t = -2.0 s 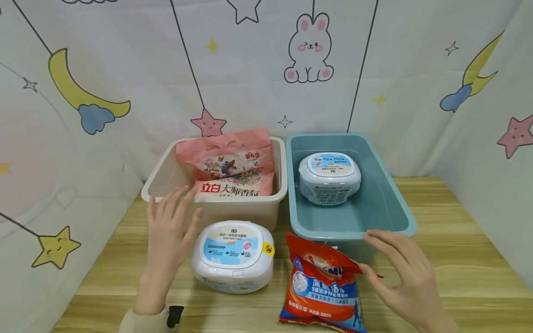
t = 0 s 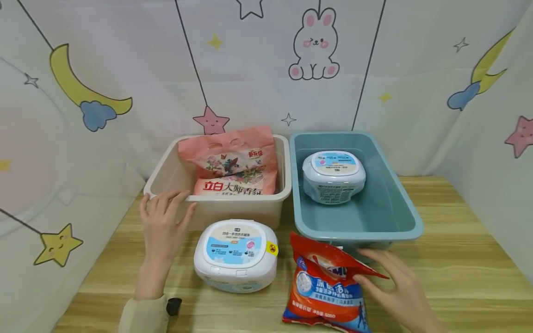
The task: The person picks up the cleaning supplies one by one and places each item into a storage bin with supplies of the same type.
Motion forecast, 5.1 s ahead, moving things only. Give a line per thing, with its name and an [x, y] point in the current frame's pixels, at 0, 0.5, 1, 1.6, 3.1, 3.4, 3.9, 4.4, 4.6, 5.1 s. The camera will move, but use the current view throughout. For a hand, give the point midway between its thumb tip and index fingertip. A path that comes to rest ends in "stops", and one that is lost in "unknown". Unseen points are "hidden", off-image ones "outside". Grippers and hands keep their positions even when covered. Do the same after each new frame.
red OMO detergent bag: [327, 286] [327, 286] [327, 286] [327, 286] [330, 292] [330, 292] [331, 291] [330, 280] [327, 275] [319, 267]
right hand: [351, 261] [348, 264] [347, 267] [348, 273] [361, 255] [355, 258] [349, 253] [353, 237] [352, 231] [346, 217]

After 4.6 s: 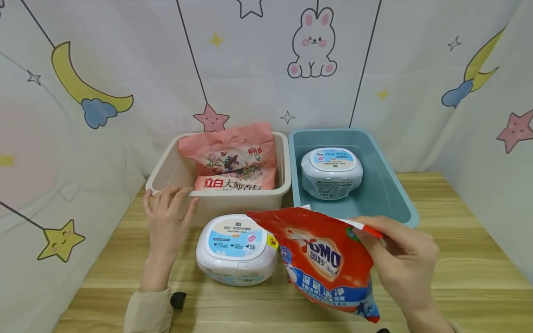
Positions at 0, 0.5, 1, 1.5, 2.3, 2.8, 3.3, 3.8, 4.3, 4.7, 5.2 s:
red OMO detergent bag: [327, 261] [321, 252] [313, 241] [309, 228] [291, 199] [277, 181] [259, 157] [237, 137] [222, 122] [228, 141] [221, 150]
right hand: [350, 221] [345, 208] [332, 194] [327, 179] [306, 144] [286, 122] [266, 98] [237, 75] [219, 61] [222, 87] [216, 107]

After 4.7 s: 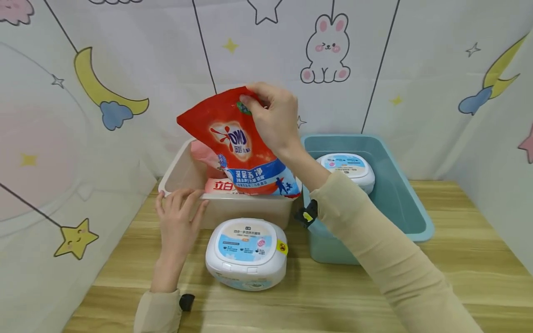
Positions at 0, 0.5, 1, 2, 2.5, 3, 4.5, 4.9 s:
red OMO detergent bag: [241, 144] [234, 154] [234, 166] [241, 173] [244, 172] stops
right hand: [237, 92] [230, 111] [234, 133] [256, 144] [251, 143] [253, 142] [281, 152] [288, 156]

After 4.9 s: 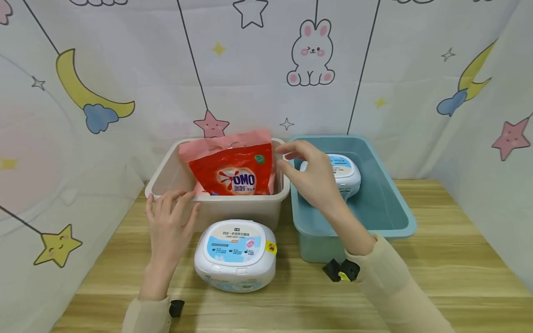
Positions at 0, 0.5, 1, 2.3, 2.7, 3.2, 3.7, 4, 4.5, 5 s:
left hand: [194, 199] [200, 200] [205, 205] [220, 223] [221, 226] [229, 229] [231, 234] [236, 235] [242, 240] [246, 245]
right hand: [274, 156] [289, 164] [306, 174] [361, 192] [372, 196] [388, 199] [400, 204] stops

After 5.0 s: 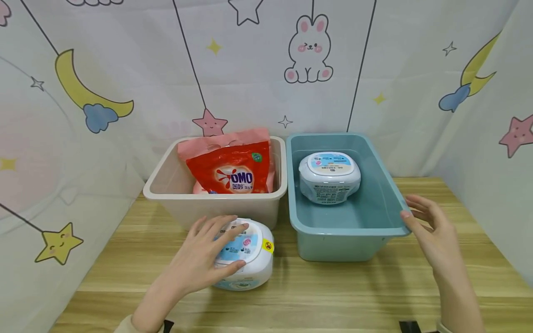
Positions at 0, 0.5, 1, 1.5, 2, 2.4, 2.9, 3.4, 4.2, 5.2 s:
left hand: [243, 244] [246, 247] [246, 252] [247, 252] [247, 252] [248, 253] [247, 252] [248, 252] [251, 250] [255, 248]

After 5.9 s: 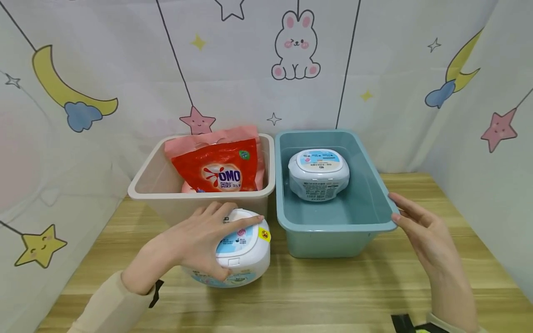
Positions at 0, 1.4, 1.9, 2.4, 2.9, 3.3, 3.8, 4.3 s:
white laundry pod tub with yellow tag: [227, 247] [230, 243] [229, 237] [229, 229] [229, 221] [232, 215] [238, 207] [241, 200]
left hand: [243, 244] [246, 240] [244, 233] [245, 226] [245, 218] [247, 210] [255, 200] [259, 193]

